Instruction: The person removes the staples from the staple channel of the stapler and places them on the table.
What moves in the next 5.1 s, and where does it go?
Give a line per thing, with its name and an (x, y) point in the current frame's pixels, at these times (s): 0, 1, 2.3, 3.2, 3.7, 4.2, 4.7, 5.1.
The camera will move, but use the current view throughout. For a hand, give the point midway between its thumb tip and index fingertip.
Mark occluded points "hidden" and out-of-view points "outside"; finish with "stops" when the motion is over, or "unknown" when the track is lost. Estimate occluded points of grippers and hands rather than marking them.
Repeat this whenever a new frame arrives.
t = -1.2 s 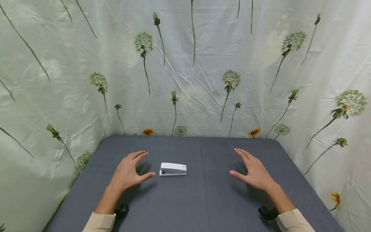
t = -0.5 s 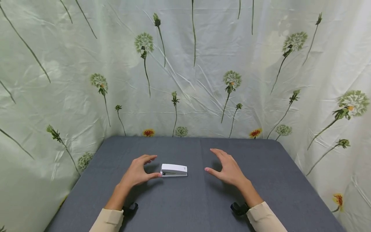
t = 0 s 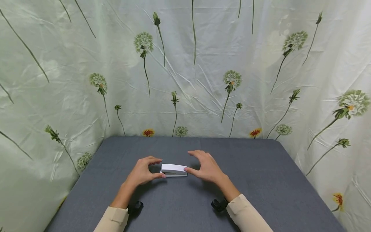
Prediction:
right hand: (185, 162) (158, 170) (183, 158) (203, 165) (206, 170) (202, 167) (184, 167) (175, 172)

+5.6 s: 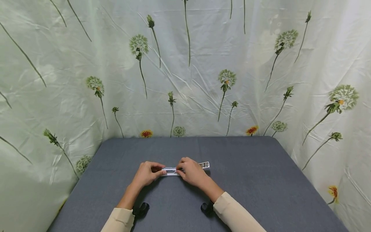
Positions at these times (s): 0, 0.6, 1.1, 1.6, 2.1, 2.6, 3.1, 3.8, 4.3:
silver staple strip: hidden hidden (171, 169) (173, 169) (176, 167) (185, 165) (196, 160) (212, 159) (219, 160)
right hand: (174, 173) (174, 173) (173, 170) (173, 170) (175, 168) (185, 166) (196, 162) (213, 160) (220, 162)

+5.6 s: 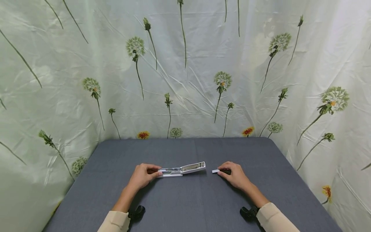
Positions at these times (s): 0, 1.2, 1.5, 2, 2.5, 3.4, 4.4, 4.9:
white stapler: (176, 171) (176, 172) (176, 171) (175, 171) (175, 172) (174, 171) (169, 173) (165, 173)
right hand: (216, 173) (216, 174) (216, 174) (214, 173) (207, 163) (181, 161) (167, 169) (163, 172)

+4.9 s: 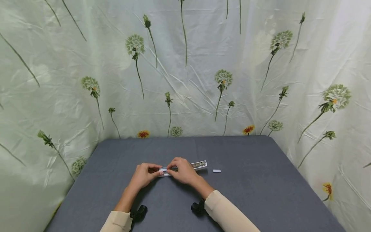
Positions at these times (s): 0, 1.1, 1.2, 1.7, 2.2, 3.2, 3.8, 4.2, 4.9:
white stapler: (166, 172) (166, 173) (165, 174) (166, 174) (166, 174) (168, 174) (173, 173) (176, 172) (177, 171)
silver staple strip: hidden hidden (164, 169) (164, 169) (163, 169) (164, 168) (170, 166) (174, 164) (191, 158)
right hand: (164, 172) (164, 173) (163, 172) (163, 171) (162, 170) (164, 169) (169, 167) (174, 164) (190, 159)

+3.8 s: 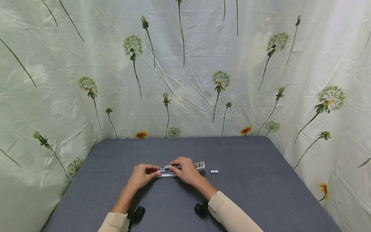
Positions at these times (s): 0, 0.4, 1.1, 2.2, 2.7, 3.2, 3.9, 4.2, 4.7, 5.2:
silver staple strip: (168, 166) (172, 164) (188, 159) (208, 156) (215, 156) (219, 159) (221, 163) (221, 164) (222, 168) (224, 170)
right hand: (167, 167) (171, 165) (188, 160) (208, 158) (215, 158) (220, 160) (222, 164) (222, 165) (223, 169) (224, 171)

